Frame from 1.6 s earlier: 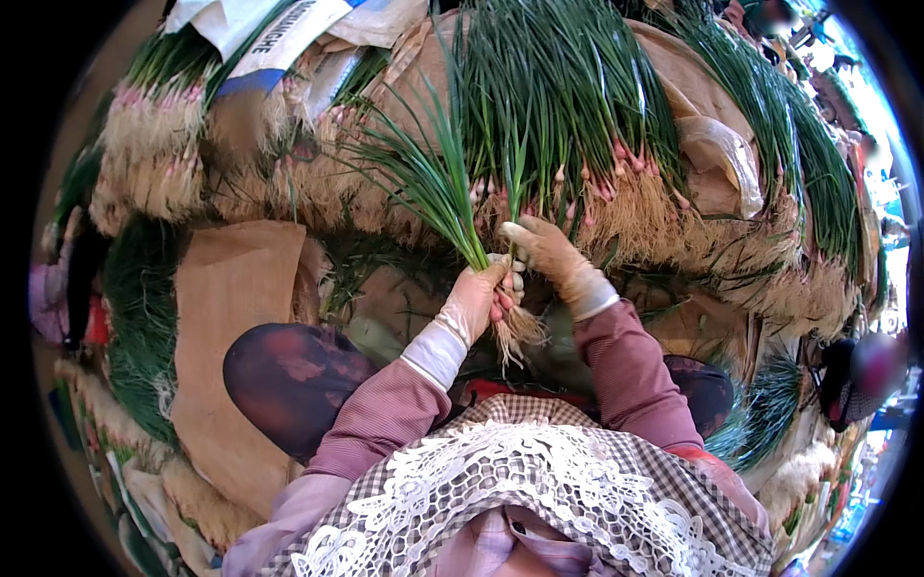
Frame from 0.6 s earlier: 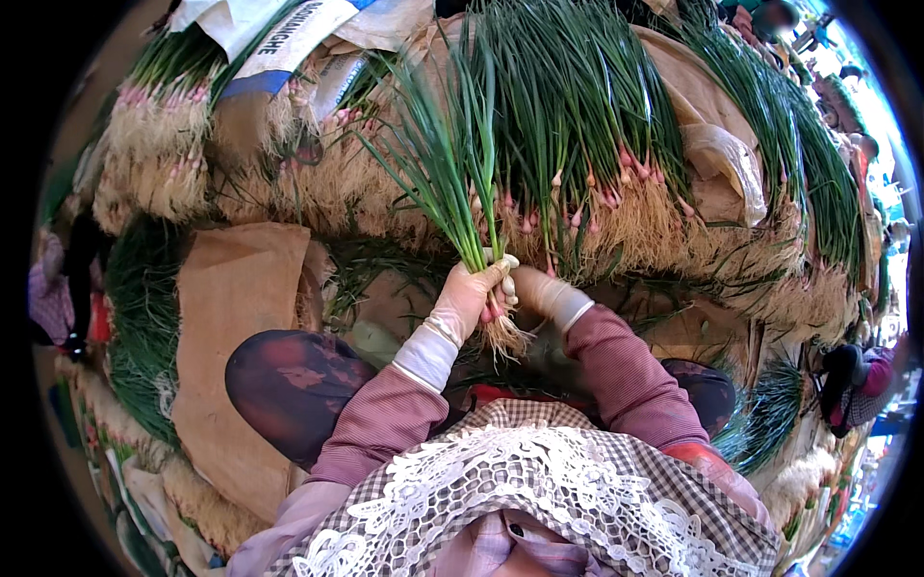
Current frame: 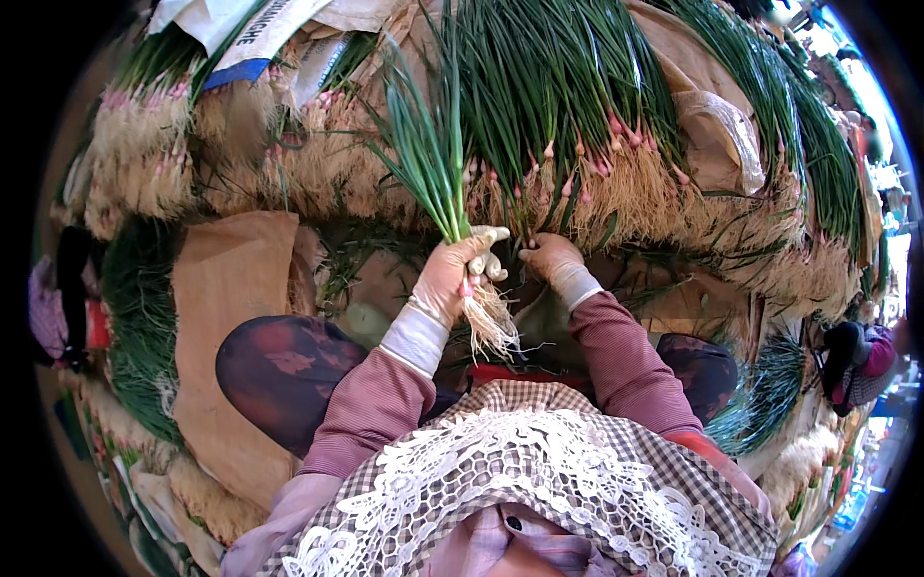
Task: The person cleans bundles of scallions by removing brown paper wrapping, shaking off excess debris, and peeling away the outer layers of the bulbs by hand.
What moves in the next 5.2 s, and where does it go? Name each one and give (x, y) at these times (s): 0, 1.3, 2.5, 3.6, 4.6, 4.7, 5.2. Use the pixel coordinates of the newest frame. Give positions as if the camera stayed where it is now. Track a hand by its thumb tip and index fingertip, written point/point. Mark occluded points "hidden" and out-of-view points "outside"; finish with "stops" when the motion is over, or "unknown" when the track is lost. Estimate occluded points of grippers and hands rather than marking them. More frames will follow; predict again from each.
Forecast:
bunch of green scallions: (446, 202) (390, 206) (415, 213) (420, 215) (399, 217) (404, 216) (401, 205)
left hand: (481, 233)/(497, 234) (449, 226)/(459, 226) (461, 230)/(477, 244) (456, 234)/(479, 237) (442, 236)/(454, 242) (444, 238)/(456, 245) (431, 226)/(450, 228)
right hand: (517, 252)/(528, 248) (504, 245)/(515, 239) (471, 202)/(469, 214) (497, 222)/(496, 238) (469, 248)/(475, 255) (463, 265)/(469, 265) (481, 182)/(492, 177)

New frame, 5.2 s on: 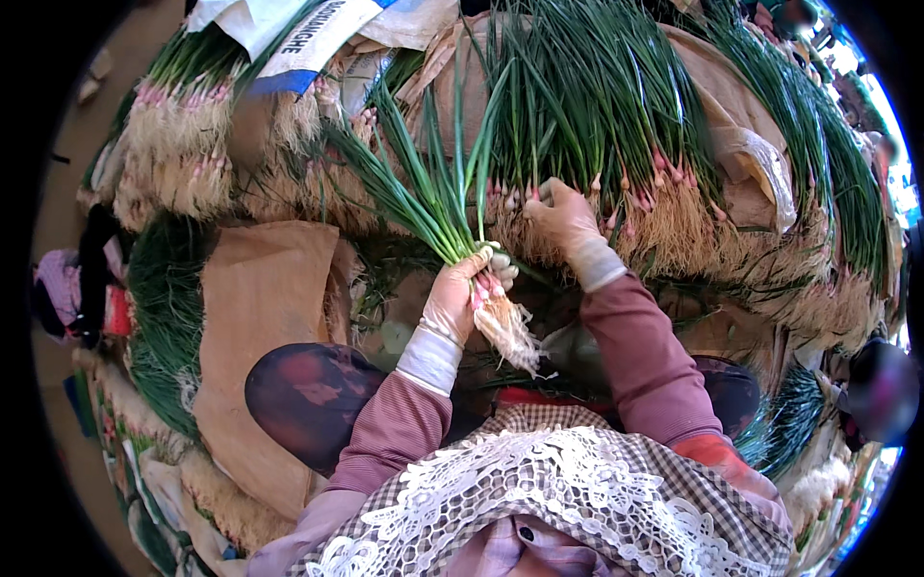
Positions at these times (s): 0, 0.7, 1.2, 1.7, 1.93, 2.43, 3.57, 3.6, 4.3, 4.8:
bunch of green scallions: (450, 226) (465, 240) (460, 235) (460, 228) (462, 229) (455, 230) (479, 210) (478, 214) (505, 219) (492, 223)
left hand: (480, 250)/(498, 254) (500, 274)/(506, 274) (486, 257)/(501, 263) (495, 260)/(508, 263) (495, 253)/(512, 249) (495, 257)/(510, 266) (518, 246)/(535, 247) (515, 249)/(533, 250) (538, 261)/(548, 269) (523, 260)/(535, 270)
right hand: (530, 208)/(540, 204) (503, 264)/(491, 240) (533, 309)/(541, 307) (525, 218)/(534, 210) (503, 218)/(523, 202) (536, 314)/(534, 301) (586, 223)/(601, 215) (587, 221)/(600, 215) (538, 208)/(557, 207) (536, 238)/(529, 249)

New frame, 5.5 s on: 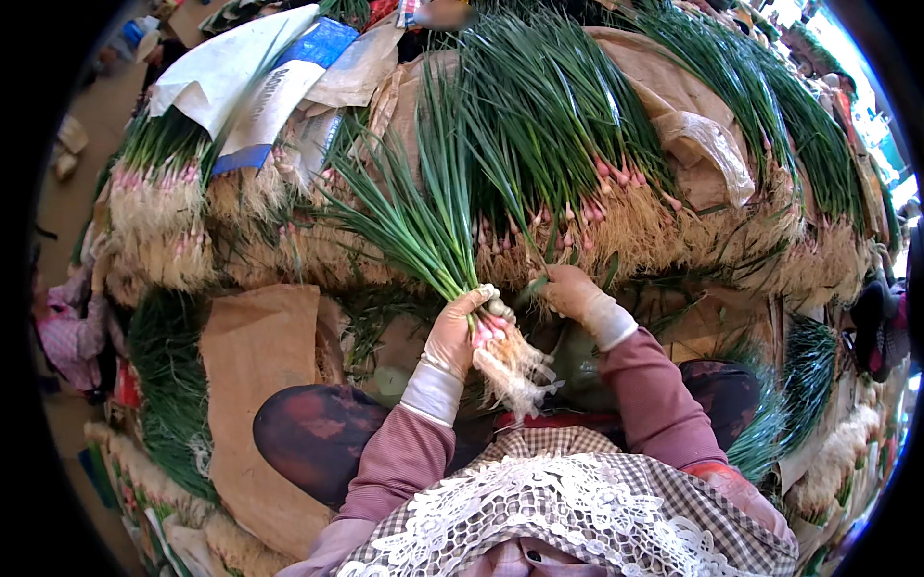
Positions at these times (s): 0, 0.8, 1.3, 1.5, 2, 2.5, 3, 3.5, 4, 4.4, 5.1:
bunch of green scallions: (445, 260) (437, 252) (457, 268) (470, 272) (413, 247) (423, 252) (421, 257) (432, 266) (443, 269) (460, 276) (456, 272)
left hand: (480, 288)/(500, 289) (467, 286)/(480, 275) (492, 294)/(506, 296) (501, 298)/(512, 303) (429, 288)/(455, 253) (455, 282)/(459, 288) (446, 284)/(459, 272) (463, 285)/(473, 282) (484, 288)/(496, 286) (497, 300)/(505, 301) (501, 304)/(506, 304)
right hand: (535, 288)/(538, 280) (552, 240)/(561, 230) (552, 251)/(545, 259) (516, 258)/(510, 271) (549, 335)/(561, 338) (573, 194)/(579, 198) (529, 214)/(544, 207) (509, 269)/(507, 280) (524, 266)/(505, 271) (509, 272)/(506, 285) (513, 275)/(524, 278)

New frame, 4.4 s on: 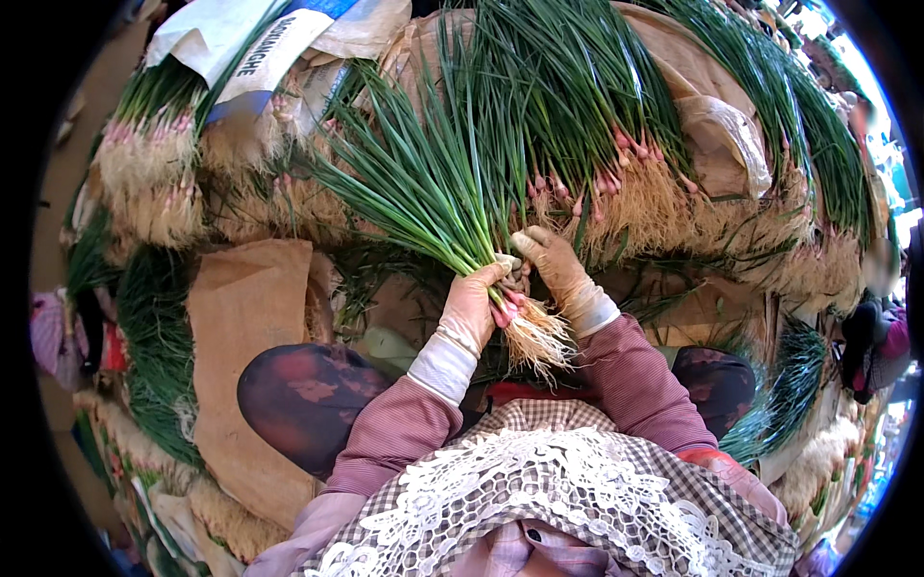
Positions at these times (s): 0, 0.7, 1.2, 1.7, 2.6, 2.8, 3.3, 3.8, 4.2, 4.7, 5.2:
bunch of green scallions: (465, 235) (462, 230) (449, 214) (479, 190) (452, 177) (459, 219) (444, 214) (443, 206) (463, 201) (475, 226) (473, 217)
left hand: (502, 263)/(511, 265) (505, 268)/(511, 268) (491, 250)/(499, 250) (501, 243)/(511, 234) (495, 221)/(503, 229) (503, 246)/(516, 244) (486, 239)/(501, 232) (487, 238)/(508, 220) (502, 234)/(525, 221) (520, 256)/(533, 253) (506, 249)/(522, 246)
right hand: (517, 235)/(512, 249) (521, 239)/(531, 243) (576, 222)/(570, 225) (781, 283)/(770, 275) (650, 256)/(647, 243) (596, 203)/(600, 194) (587, 219)/(585, 210) (602, 167)/(620, 150) (641, 139)/(652, 148) (556, 221)/(540, 242) (549, 251)/(553, 250)

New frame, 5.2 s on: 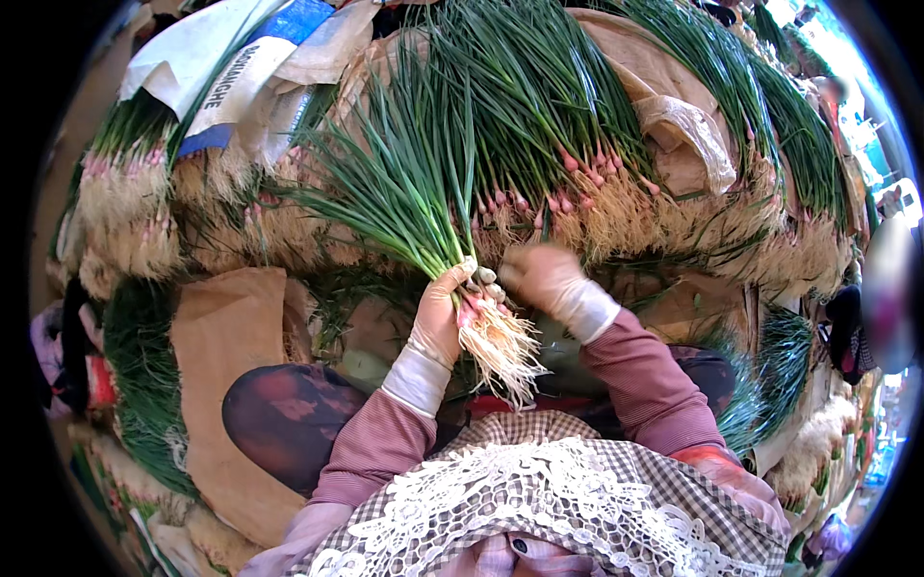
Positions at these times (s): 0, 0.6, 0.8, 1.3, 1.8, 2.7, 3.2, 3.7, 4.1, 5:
bunch of green scallions: (433, 238) (423, 232) (448, 234) (441, 231) (427, 226) (438, 238) (414, 238) (422, 234) (417, 233) (431, 242)
left hand: (467, 267)/(483, 263) (461, 259)/(482, 256) (483, 261)/(504, 265) (462, 261)/(480, 260) (463, 263)/(474, 263) (462, 271)/(492, 263) (453, 263)/(468, 264) (457, 261)/(473, 258) (454, 263)/(474, 256) (462, 274)/(484, 274)
right hand: (513, 265)/(518, 263) (592, 133)/(586, 145) (509, 246)/(508, 244) (490, 288)/(495, 278) (572, 149)/(582, 152) (541, 190)/(549, 191) (567, 162)/(575, 168) (552, 171)/(555, 176) (548, 185)/(549, 185) (500, 196)/(515, 213)

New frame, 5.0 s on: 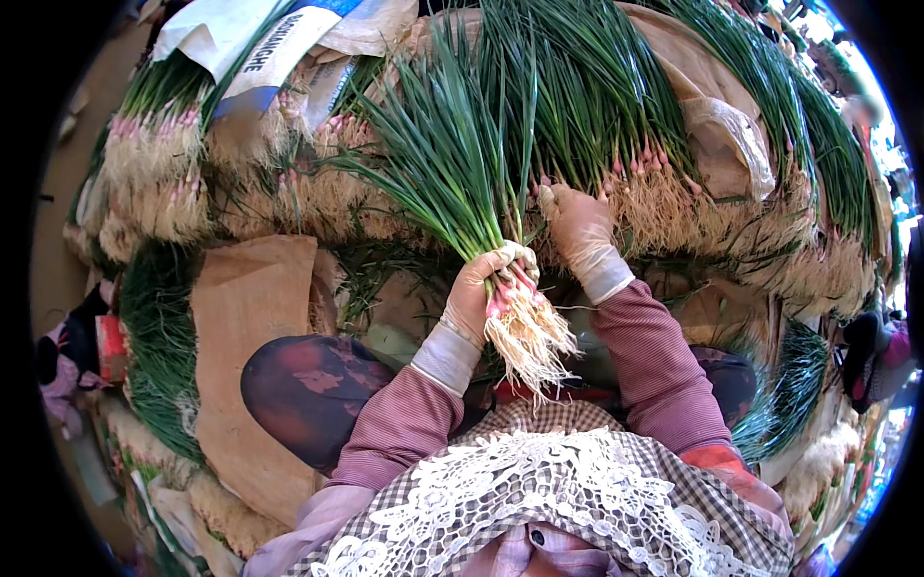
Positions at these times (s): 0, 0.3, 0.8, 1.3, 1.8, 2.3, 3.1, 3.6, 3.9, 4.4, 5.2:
bunch of green scallions: (472, 221) (481, 230) (476, 232) (470, 230) (489, 224) (474, 196) (456, 209) (476, 225) (487, 228) (496, 223) (436, 213)
single scallion: hidden hidden hidden (505, 202) (542, 204) (818, 391) hidden hidden hidden hidden hidden
left hand: (501, 255)/(523, 258) (510, 262)/(526, 265) (511, 269)/(526, 272) (504, 265)/(519, 265) (521, 268)/(531, 272) (495, 230)/(518, 229) (493, 247)/(496, 261) (512, 253)/(530, 246) (521, 261)/(530, 264) (521, 263)/(545, 260) (456, 249)/(482, 254)
right hand: (542, 181)/(555, 200) (535, 181)/(532, 194) (541, 222)/(553, 220) (541, 221)/(526, 243) (538, 253)/(526, 257) (786, 406)/(783, 401) (614, 217)/(617, 207) (549, 264)/(544, 266) (529, 232)/(540, 239) (601, 192)/(611, 190) (552, 309)/(563, 315)

